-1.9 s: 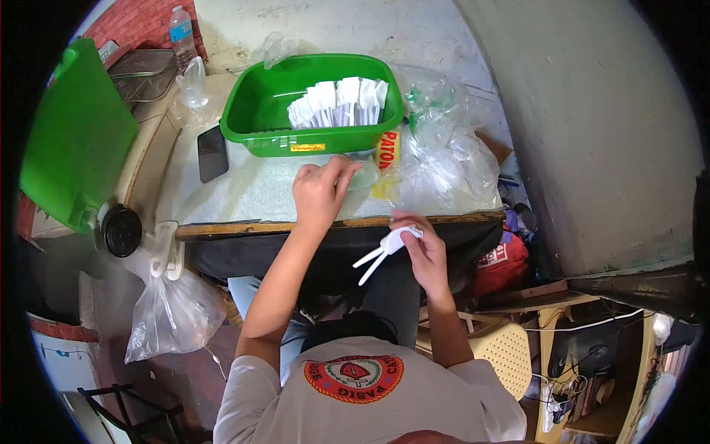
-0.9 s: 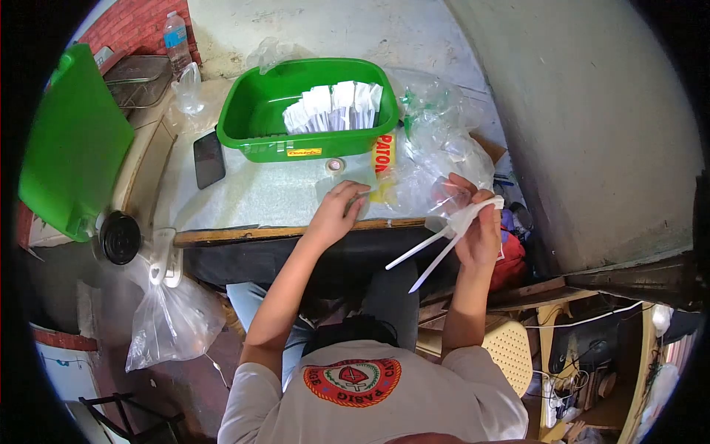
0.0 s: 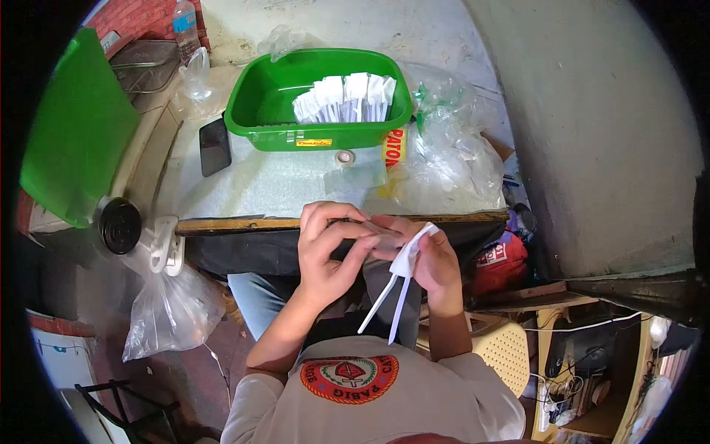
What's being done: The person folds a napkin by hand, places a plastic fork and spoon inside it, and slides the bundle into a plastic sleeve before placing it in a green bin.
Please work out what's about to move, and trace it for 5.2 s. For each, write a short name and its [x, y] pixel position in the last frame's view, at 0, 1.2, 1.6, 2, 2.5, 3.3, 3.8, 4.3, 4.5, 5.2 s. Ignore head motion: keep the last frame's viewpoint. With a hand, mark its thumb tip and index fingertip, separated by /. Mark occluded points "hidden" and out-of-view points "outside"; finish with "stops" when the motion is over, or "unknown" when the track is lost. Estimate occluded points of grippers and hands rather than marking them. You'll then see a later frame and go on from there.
white plastic fork and spoon wrapped in a napkin: [402, 268] [404, 211] [409, 211] [437, 209] [425, 209] [431, 212] [416, 220] [398, 232] [393, 238] [392, 243]
clear plastic sleeve: [383, 239] [382, 272] [373, 273] [370, 285] [380, 274] [379, 279] [387, 283] [379, 286] [376, 290] [370, 280]
left hand: [369, 238]/[365, 233] [380, 259]/[381, 250] [379, 251]/[378, 245] [369, 249]/[371, 243] [372, 254]/[377, 247] [371, 256]/[387, 256] [377, 256]/[384, 250] [378, 244]/[385, 237] [379, 242]/[384, 235] [376, 239]/[384, 231]
right hand: [428, 236]/[397, 235] [432, 187]/[414, 182] [447, 188]/[427, 181] [487, 183]/[460, 174] [465, 173]/[444, 171] [469, 176]/[446, 172] [450, 184]/[428, 180] [423, 201]/[408, 198] [416, 209]/[405, 202] [411, 223]/[404, 212]

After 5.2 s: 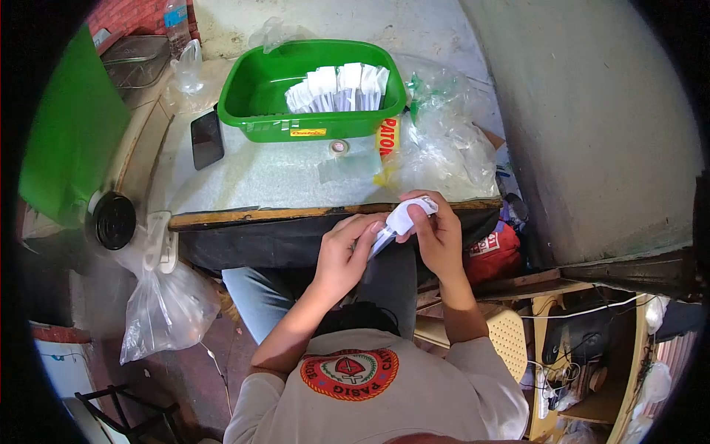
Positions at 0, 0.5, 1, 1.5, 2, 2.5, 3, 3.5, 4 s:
white plastic fork and spoon wrapped in a napkin: [392, 229] [391, 232] [384, 230] [383, 231] [356, 220] [362, 237] [371, 248] [366, 240] [365, 233]
clear plastic sleeve: [371, 266] [376, 259] [373, 239] [379, 232] [369, 218] [372, 227] [377, 233] [371, 223] [372, 230]
left hand: [375, 225]/[383, 217] [380, 232]/[385, 223] [376, 229]/[374, 214] [376, 231]/[377, 206] [362, 223]/[360, 206] [367, 240]/[361, 225] [374, 256]/[374, 243] [365, 245]/[366, 230] [357, 238]/[363, 216]
right hand: [410, 208]/[403, 197] [403, 219]/[394, 207] [395, 222]/[390, 206] [391, 233]/[377, 212] [380, 237]/[391, 215] [382, 238]/[387, 230] [385, 239]/[392, 231] [385, 244]/[389, 234] [375, 245]/[383, 224]

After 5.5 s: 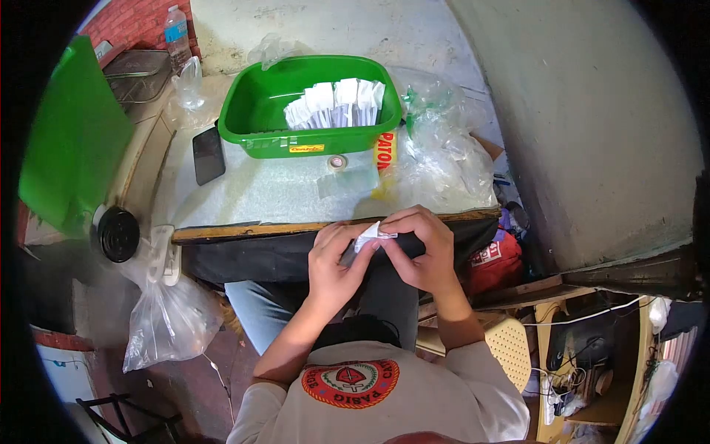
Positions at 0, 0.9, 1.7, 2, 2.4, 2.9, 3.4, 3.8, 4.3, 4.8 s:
white plastic fork and spoon wrapped in a napkin: [369, 236] [362, 257] [367, 260] [376, 245] [384, 232] [377, 256] [356, 274] [354, 282] [356, 283] [367, 271]
clear plastic sleeve: [369, 240] [359, 275] [367, 260] [379, 238] [389, 222] [380, 252] [359, 272] [358, 279] [358, 280] [369, 270]
left hand: [372, 242]/[369, 229] [377, 242]/[371, 222] [380, 259]/[386, 241] [379, 271]/[389, 247] [369, 277]/[379, 249] [392, 249]/[399, 230] [374, 267]/[383, 248] [375, 276]/[383, 262] [377, 280]/[384, 268] [379, 273]/[390, 259]
right hand: [383, 238]/[390, 228] [381, 239]/[379, 229] [392, 227]/[393, 223] [408, 189]/[409, 189] [427, 156]/[432, 152] [405, 216]/[406, 208] [401, 262]/[403, 239] [396, 246]/[394, 235] [392, 250]/[390, 244] [389, 244]/[385, 238]

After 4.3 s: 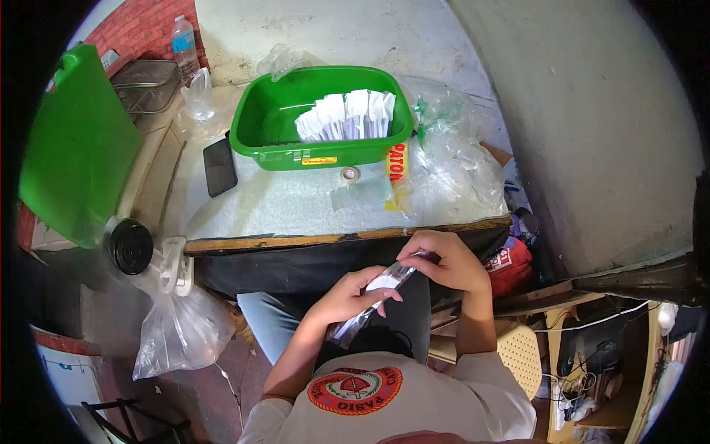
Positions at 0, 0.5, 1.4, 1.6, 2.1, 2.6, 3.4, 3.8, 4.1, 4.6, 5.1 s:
white plastic fork and spoon wrapped in a napkin: [372, 295] [383, 284] [375, 273] [374, 275] [374, 275] [381, 272] [374, 272] [373, 273] [372, 271] [362, 261] [380, 247]
clear plastic sleeve: [374, 293] [385, 283] [373, 268] [369, 267] [364, 263] [378, 264] [368, 258] [369, 266] [370, 265] [362, 257] [380, 244]
left hand: [392, 292]/[399, 280] [395, 286]/[405, 272] [359, 247]/[358, 239] [339, 239]/[335, 234] [325, 235]/[312, 232] [362, 266]/[358, 242] [359, 254]/[351, 229] [358, 260]/[362, 244] [359, 258]/[364, 241] [353, 256]/[362, 239] [364, 258]/[373, 242]
right hand: [407, 263]/[406, 257] [404, 257]/[401, 252] [373, 266]/[371, 259] [373, 268]/[373, 261] [373, 266]/[374, 259] [378, 262]/[378, 257] [371, 262]/[372, 256] unknown

